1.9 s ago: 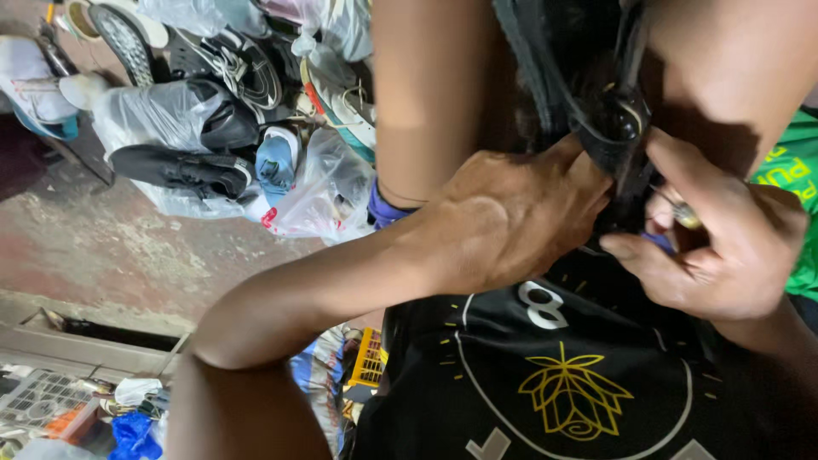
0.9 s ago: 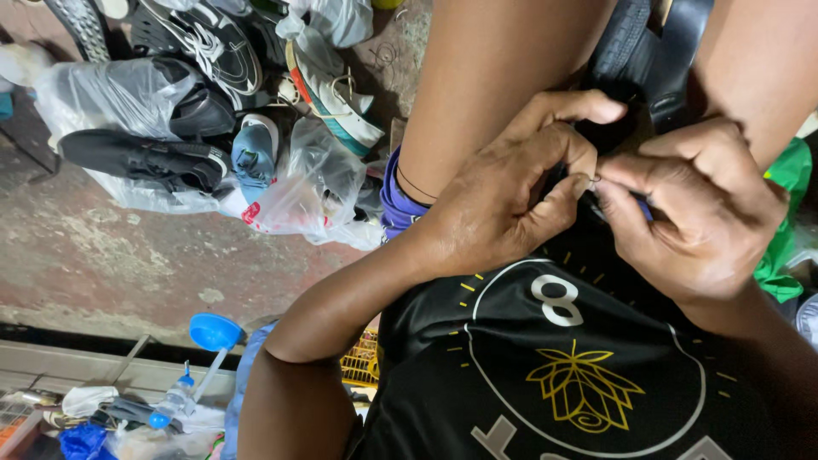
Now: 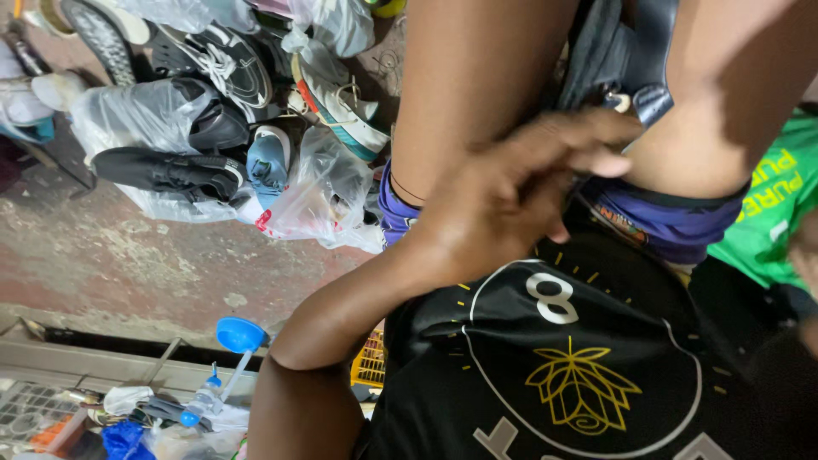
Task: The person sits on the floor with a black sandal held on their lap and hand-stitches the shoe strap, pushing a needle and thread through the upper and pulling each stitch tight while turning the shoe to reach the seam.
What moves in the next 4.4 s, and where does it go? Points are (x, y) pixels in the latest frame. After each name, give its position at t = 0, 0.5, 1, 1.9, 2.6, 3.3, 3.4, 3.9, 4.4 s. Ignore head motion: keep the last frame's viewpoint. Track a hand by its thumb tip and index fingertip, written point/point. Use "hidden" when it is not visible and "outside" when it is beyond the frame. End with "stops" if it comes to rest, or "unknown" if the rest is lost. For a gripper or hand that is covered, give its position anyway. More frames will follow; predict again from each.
black strapped sandal: (616, 70) (619, 66) (608, 58) (628, 91) (625, 115) (643, 109) (646, 98) (633, 107) (636, 114)
stitching awl with metal tip: (656, 197) (673, 197) (667, 199) (656, 204) (654, 233) (638, 230) (643, 228) (688, 260) (713, 246)
black sewing thread: (409, 193) (606, 224) (659, 145) (742, 131) (552, 180) (469, 181) (463, 170) (452, 138) (449, 138)
left hand: (584, 203)/(610, 130) (602, 238)/(616, 89) (610, 228)/(600, 64) (588, 243)/(572, 159) (512, 201)/(526, 187) (413, 142)/(365, 177) (418, 126)/(378, 141) (557, 228)/(518, 219) (527, 195)/(518, 200)
right hand: (718, 210)/(728, 191) (625, 170)/(622, 147) (723, 222)/(720, 198) (565, 219)/(607, 157) (569, 248)/(619, 210) (566, 244)/(605, 205) (569, 247)/(608, 208) (628, 255)/(688, 184) (665, 250)/(676, 237)

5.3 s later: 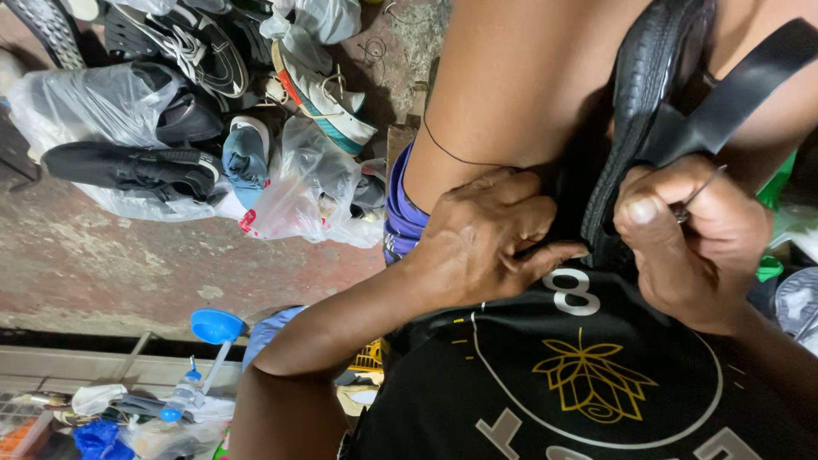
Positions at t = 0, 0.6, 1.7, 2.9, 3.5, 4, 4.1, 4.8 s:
black strapped sandal: (652, 128) (662, 118) (661, 119) (606, 128) (634, 127) (648, 77) (651, 83) (667, 66)
stitching awl with metal tip: (683, 211) (734, 222) (745, 231) hidden hidden hidden hidden hidden
black sewing thread: (460, 158) (461, 163) (461, 156) (457, 157) (463, 144) (460, 112) (455, 115) (462, 111)
left hand: (580, 257)/(525, 241) (587, 254)/(528, 224) (569, 246)/(529, 234) (580, 226)/(559, 191) (605, 221)/(590, 184) (585, 193)/(590, 150) (596, 203)/(601, 182) (614, 168)/(599, 122)
right hand: (643, 212)/(645, 223) (696, 217)/(678, 234) (710, 220)/(712, 236) (618, 282)/(601, 265) (649, 309)/(649, 296) (778, 252)/(798, 222) (789, 246)/(806, 216) (714, 243)/(716, 218)

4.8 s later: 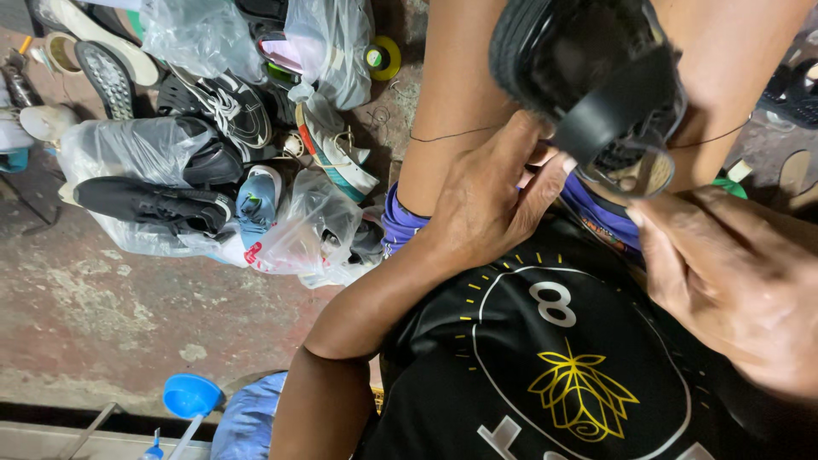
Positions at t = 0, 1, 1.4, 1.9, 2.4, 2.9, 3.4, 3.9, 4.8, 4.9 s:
black strapped sandal: (591, 79) (619, 91) (617, 92) (633, 96) (671, 96) (725, 72) (726, 70) (686, 44) (696, 31) (704, 31)
left hand: (568, 159)/(552, 125) (582, 158)/(567, 127) (577, 158)/(572, 120) (586, 165)/(575, 125) (596, 167)/(602, 115) (661, 193)/(656, 132) (640, 174)/(635, 131) (622, 158)/(606, 119) (644, 164)/(618, 115) (639, 163)/(619, 115)
right hand: (650, 211)/(645, 185) (657, 210)/(637, 176) (646, 205)/(625, 170) (647, 204)/(623, 173) (686, 201)/(653, 167) (729, 183)/(705, 154) (723, 157)/(681, 142) (689, 132)/(665, 124) (702, 123)/(674, 117) (713, 120)/(687, 113)

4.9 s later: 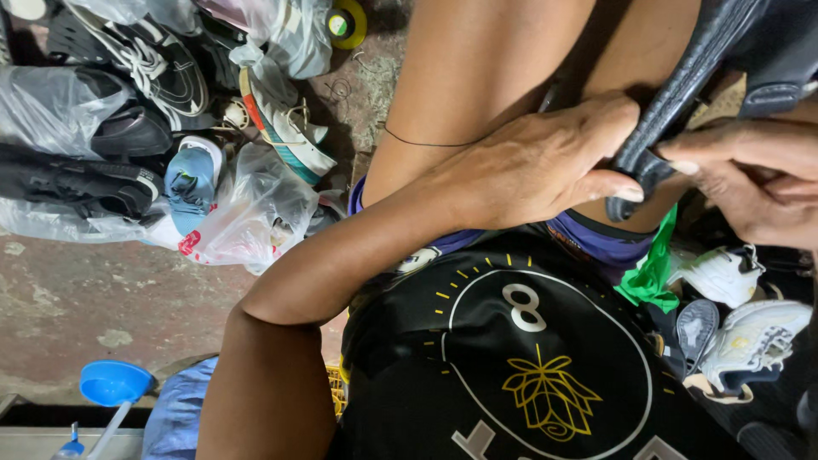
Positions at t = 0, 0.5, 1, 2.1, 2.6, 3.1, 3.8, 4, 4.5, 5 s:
black strapped sandal: (703, 64) (689, 69) (672, 57) (644, 56) (670, 55) (670, 50) (694, 43) (672, 37) (670, 39) (673, 47)
stitching awl with metal tip: hidden hidden (710, 132) (691, 129) (682, 139) (652, 133) (753, 116) (725, 107) (732, 105) (735, 112)
left hand: (629, 194)/(614, 141) (613, 179)/(606, 133) (599, 170)/(600, 123) (599, 168)/(585, 120) (608, 172)/(581, 138) (603, 163)/(588, 125) (626, 155)/(617, 117) (618, 142)/(605, 97) (616, 140)/(611, 84) (619, 143)/(618, 86)
right hand: (688, 148)/(667, 139) (663, 152)/(662, 135) (653, 141)/(654, 127) (633, 130)/(629, 116) (629, 154)/(668, 118) (628, 136)/(647, 107) (657, 114)/(633, 109) (672, 97)/(676, 91) (672, 112)/(690, 103) (677, 119)/(694, 118)

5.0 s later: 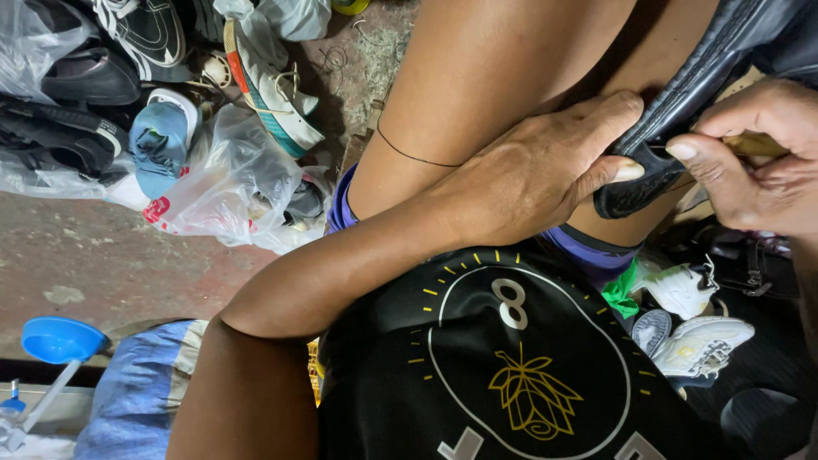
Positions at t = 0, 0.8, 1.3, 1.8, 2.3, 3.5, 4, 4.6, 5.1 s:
black strapped sandal: (703, 74) (712, 62) (720, 77) (705, 75) (633, 146) (600, 162) (591, 165) (591, 168) (604, 160)
stitching awl with metal tip: (744, 147) (744, 147) (738, 153) (732, 159) hidden hidden hidden hidden (619, 253)
black sewing thread: (414, 158) (414, 158) (420, 146) (425, 134) (442, 156) (438, 194) (429, 191) (425, 188) (422, 187)
left hand: (637, 170)/(645, 108) (631, 174)/(638, 120) (566, 162)/(561, 140) (598, 181)/(582, 141) (482, 233)/(488, 254) (508, 227)/(511, 212) (515, 244)/(514, 227) (516, 248)/(511, 226) (524, 245)/(523, 232)
right hand: (686, 145)/(703, 146) (694, 137)/(704, 127) (705, 130)/(718, 144) (688, 175)/(689, 154) (608, 257)/(586, 223) (578, 254)/(579, 234) (566, 252)/(573, 241) (565, 253)/(588, 240) (572, 242)/(610, 201)

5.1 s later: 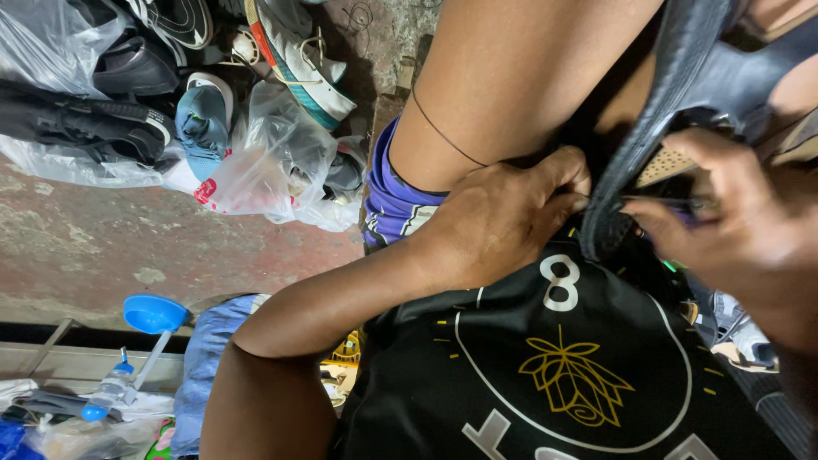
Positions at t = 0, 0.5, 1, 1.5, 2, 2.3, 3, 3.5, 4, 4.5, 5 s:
black strapped sandal: (677, 89) (685, 90) (688, 97) (693, 88) (696, 100) (690, 109) (694, 101) (685, 88) (681, 88) (670, 86) (666, 80)
stitching awl with metal tip: (697, 204) (669, 196) (695, 197) (722, 197) (772, 202) (806, 206) (726, 238) (714, 244) (669, 237) (632, 231) (652, 213)
black sewing thread: (454, 144) (464, 149) (445, 139) (577, 153) (596, 163) (608, 184) (664, 221) (624, 236) (618, 246) (620, 244) (668, 213)
left hand: (574, 201)/(572, 186) (645, 244)/(590, 106) (615, 242)/(606, 100) (668, 228)/(701, 197) (626, 178)/(611, 170) (597, 171)/(622, 94) (599, 204)/(655, 151) (633, 254)/(698, 157) (629, 258)/(693, 131) (630, 254)/(675, 117) (548, 198)/(530, 202)
right hand: (635, 196)/(685, 142) (690, 204)/(692, 161) (738, 200)/(745, 170) (734, 220)/(740, 178) (694, 229)/(677, 198) (712, 220)/(730, 183) (700, 250)/(705, 247) (631, 243)/(638, 214) (705, 206)/(724, 175) (653, 228)/(670, 196) (566, 221)/(630, 161)

